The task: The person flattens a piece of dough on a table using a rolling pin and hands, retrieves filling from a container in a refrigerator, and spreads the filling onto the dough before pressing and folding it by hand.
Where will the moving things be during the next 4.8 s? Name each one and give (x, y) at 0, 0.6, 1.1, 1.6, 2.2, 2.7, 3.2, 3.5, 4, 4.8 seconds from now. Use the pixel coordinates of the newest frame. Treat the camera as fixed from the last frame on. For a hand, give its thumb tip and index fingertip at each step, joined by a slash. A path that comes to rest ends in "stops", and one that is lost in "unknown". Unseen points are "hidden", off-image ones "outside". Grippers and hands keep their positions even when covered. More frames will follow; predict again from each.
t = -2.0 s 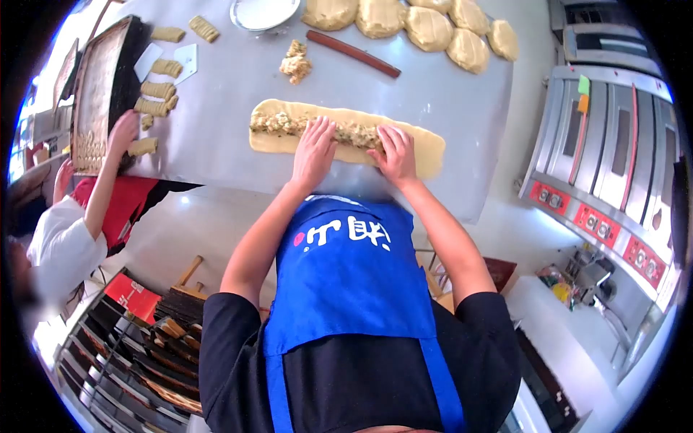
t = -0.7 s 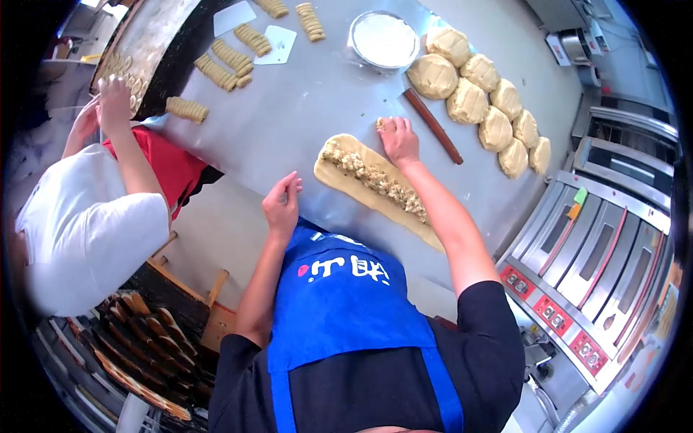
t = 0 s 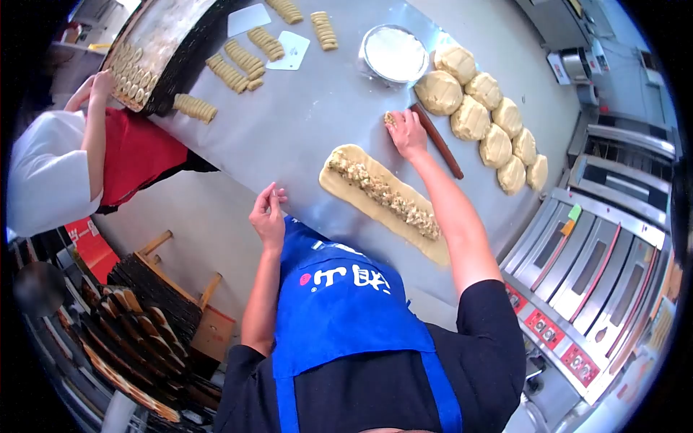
small lump of chunky filling: (396, 121) (460, 240) (448, 243) (448, 246) (445, 242) hidden hidden hidden hidden hidden
left hand: (274, 192)/(274, 183) (350, 199)/(352, 188) (440, 245)/(446, 237) (440, 249)/(448, 238) (434, 239)/(442, 232) (433, 243)/(444, 232) (436, 246)/(453, 240) (441, 245)/(455, 238) (446, 249)/(455, 240) (433, 259)/(451, 233)
right hand: (389, 124)/(394, 114) (456, 248)/(457, 233) (450, 248)/(455, 241) (450, 254)/(456, 248) (448, 251)/(457, 242) (448, 248)/(455, 239) (448, 249)/(458, 240) (447, 252)/(460, 242) (446, 252)/(459, 241) (451, 267)/(470, 260)

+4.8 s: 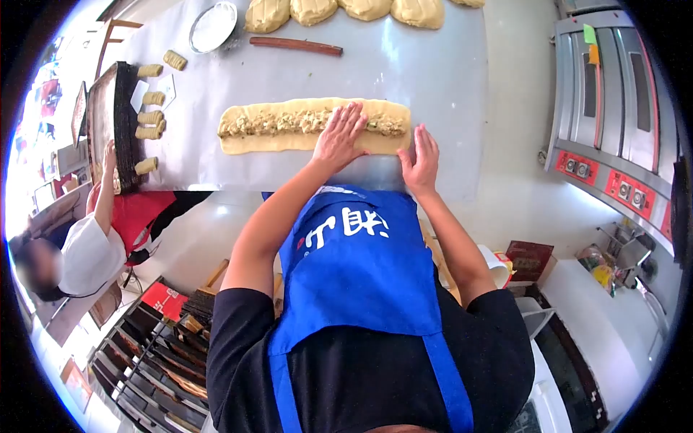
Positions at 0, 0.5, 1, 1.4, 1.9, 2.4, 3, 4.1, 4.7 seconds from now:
left hand: (371, 152)/(365, 112) (343, 136)/(353, 112) (311, 138)/(313, 110) (314, 132)/(316, 114) (324, 130)/(326, 112) (328, 133)/(333, 114) (343, 132)/(349, 114) (380, 136)/(386, 120) (394, 139)/(399, 114)
right hand: (398, 150)/(417, 127) (360, 140)/(370, 113) (342, 156)/(337, 149) (331, 162)/(330, 159) (330, 131)/(327, 113) (339, 135)/(338, 119) (355, 129)/(356, 115) (395, 129)/(396, 118) (404, 135)/(406, 116)

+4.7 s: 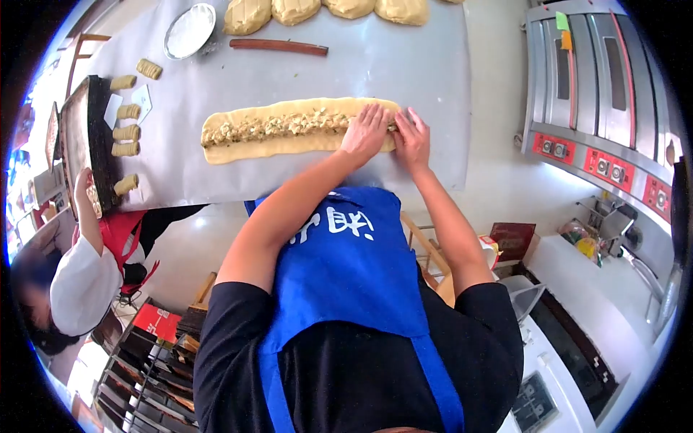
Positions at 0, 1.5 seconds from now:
left hand: (385, 136)/(388, 111) (335, 135)/(335, 113)
right hand: (394, 131)/(396, 113) (346, 123)/(351, 104)

